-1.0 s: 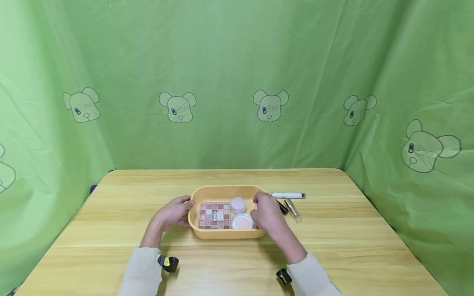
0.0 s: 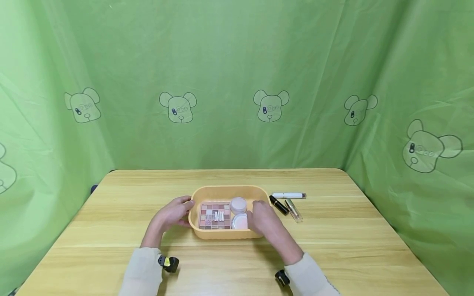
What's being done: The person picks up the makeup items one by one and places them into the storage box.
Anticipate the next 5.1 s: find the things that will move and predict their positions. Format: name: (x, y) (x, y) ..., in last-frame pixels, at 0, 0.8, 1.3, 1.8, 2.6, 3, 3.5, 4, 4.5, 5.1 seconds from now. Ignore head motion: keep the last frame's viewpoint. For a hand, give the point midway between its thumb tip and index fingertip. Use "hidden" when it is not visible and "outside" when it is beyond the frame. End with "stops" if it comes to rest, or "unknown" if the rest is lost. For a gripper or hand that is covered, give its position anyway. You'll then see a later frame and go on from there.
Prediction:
right hand: (263, 210) (262, 207) (265, 194) (280, 184) (287, 193) (286, 197) (285, 202) (291, 207) stops

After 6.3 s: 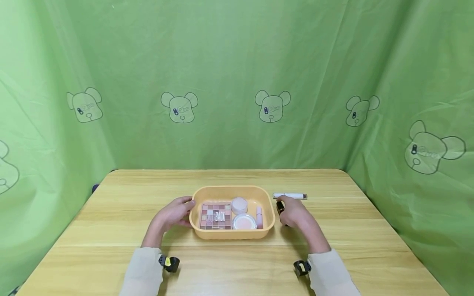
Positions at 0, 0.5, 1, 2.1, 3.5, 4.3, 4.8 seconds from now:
black lipstick: (282, 211) (282, 210) (281, 206) (278, 201) (262, 199) (257, 203) (253, 209)
right hand: (293, 209) (292, 206) (292, 202) (287, 194) (273, 195) (267, 201) (264, 208)

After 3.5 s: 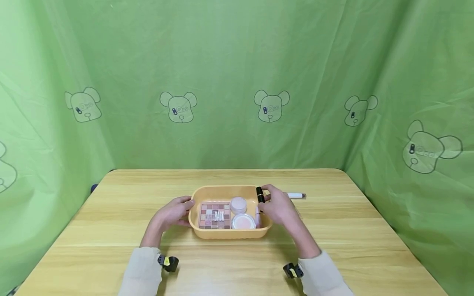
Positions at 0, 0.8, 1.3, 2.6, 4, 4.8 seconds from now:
black lipstick: (261, 198) (256, 203) (253, 209) stops
right hand: (272, 195) (266, 200) (263, 207) stops

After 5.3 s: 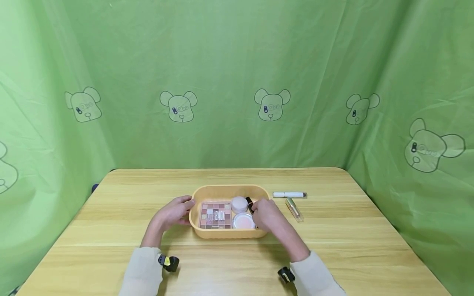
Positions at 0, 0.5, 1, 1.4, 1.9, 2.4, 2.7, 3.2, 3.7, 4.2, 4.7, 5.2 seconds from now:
right hand: (266, 210) (266, 213) (265, 214) (262, 209) (267, 195) (277, 189) (284, 188) (290, 193) (297, 195) (301, 198) (303, 205) (304, 211)

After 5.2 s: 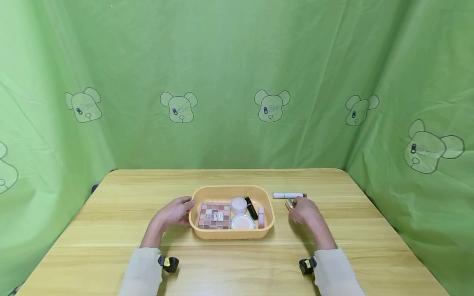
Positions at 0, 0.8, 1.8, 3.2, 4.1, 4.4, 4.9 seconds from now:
gold lipstick with clear cap: (291, 206) (291, 207) (290, 204) (287, 200) (283, 195) (278, 195) (270, 195)
right hand: (304, 212) (305, 212) (304, 210) (297, 202) (295, 198) (290, 198) (283, 198)

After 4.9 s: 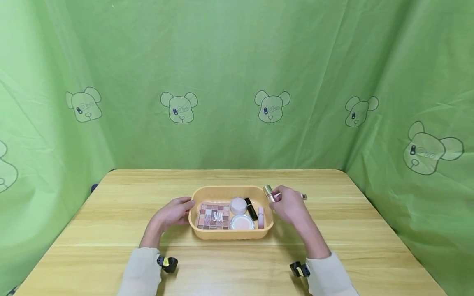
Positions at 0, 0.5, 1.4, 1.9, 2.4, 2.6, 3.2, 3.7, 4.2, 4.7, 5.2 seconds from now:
gold lipstick with clear cap: (270, 196) (264, 197) (252, 206) (248, 210) (249, 213) (249, 214) (248, 216) stops
right hand: (282, 199) (276, 200) (265, 210) (263, 215) (263, 217) (264, 219) (263, 221) (263, 220) (262, 221) (261, 217) (261, 211)

